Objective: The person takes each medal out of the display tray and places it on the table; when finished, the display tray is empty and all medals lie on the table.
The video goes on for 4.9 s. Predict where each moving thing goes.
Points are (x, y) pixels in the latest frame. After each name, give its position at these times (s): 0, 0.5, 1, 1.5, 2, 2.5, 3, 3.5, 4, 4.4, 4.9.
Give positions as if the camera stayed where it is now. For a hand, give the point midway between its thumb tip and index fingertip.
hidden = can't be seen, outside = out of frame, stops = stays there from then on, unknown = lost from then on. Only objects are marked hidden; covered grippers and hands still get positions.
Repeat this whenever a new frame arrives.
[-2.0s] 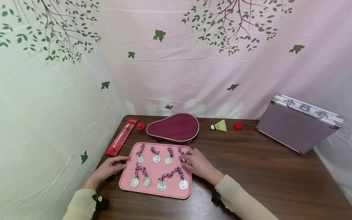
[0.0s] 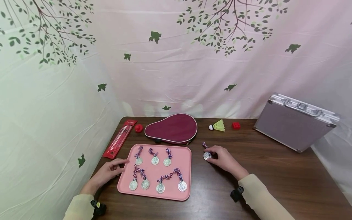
silver medal with striped ribbon: (182, 185) (182, 185) (182, 185) (181, 185) (183, 185) (184, 185) (188, 180) (216, 157) (223, 158) stops
right hand: (209, 156) (207, 158) (183, 182) (182, 188) (183, 188) (184, 188) (189, 182) (219, 158) (225, 159) (224, 157) (191, 158)

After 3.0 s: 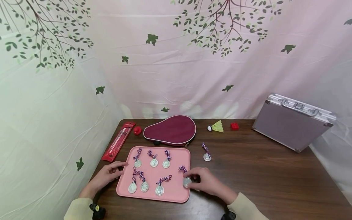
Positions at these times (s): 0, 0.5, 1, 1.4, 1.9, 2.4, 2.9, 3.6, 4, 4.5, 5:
silver medal with striped ribbon: (187, 182) (215, 157) (221, 158) stops
silver medal with striped ribbon: (166, 163) (166, 163) (166, 163) (166, 163) (166, 163) (165, 163) (164, 163) (172, 163) (199, 157) (235, 155) (237, 158)
right hand: (188, 183) (217, 159) (224, 160) (222, 158) (189, 159) (166, 165) (165, 166) (172, 164) (200, 158) (236, 157) (239, 160)

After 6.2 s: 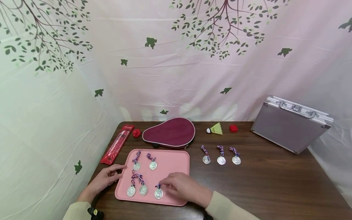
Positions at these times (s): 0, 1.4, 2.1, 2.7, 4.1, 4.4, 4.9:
silver medal with striped ribbon: (158, 193) (158, 194) (158, 193) (176, 181) (253, 163) stops
right hand: (164, 188) (158, 199) (158, 197) (177, 184) (254, 163) (236, 159) (180, 167)

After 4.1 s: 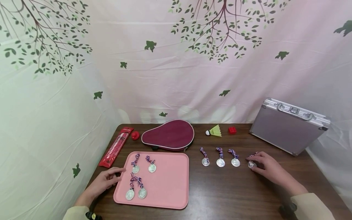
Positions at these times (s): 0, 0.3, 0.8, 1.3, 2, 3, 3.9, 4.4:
silver medal with striped ribbon: (152, 167) (152, 167) (152, 167) (152, 167) (151, 168) (191, 174) (205, 182) (205, 183)
right hand: (253, 165) (235, 161) (179, 169) (153, 170) (151, 170) (191, 177) (203, 183) (170, 183)

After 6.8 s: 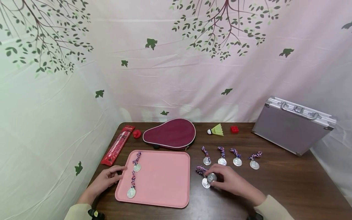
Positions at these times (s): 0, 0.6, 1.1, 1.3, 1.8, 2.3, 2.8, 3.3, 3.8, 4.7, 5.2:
silver medal with striped ribbon: (212, 178) (226, 182) stops
silver medal with striped ribbon: (131, 193) (131, 193) (131, 193) (131, 193) (131, 193) (131, 193) (132, 194) (133, 194) (150, 195) (226, 180) (242, 186)
right hand: (211, 182) (225, 187) (208, 181) (190, 177) (148, 185) (131, 193) (131, 197) (134, 196) (151, 197) (229, 180) (243, 187)

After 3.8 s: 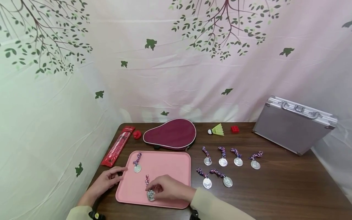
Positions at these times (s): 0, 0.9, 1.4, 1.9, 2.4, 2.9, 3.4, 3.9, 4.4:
silver medal with striped ribbon: (151, 195) (227, 180) (242, 185) stops
right hand: (151, 197) (229, 180) (243, 186) (234, 176) (192, 166) (152, 171) (134, 173) (136, 174) (137, 175)

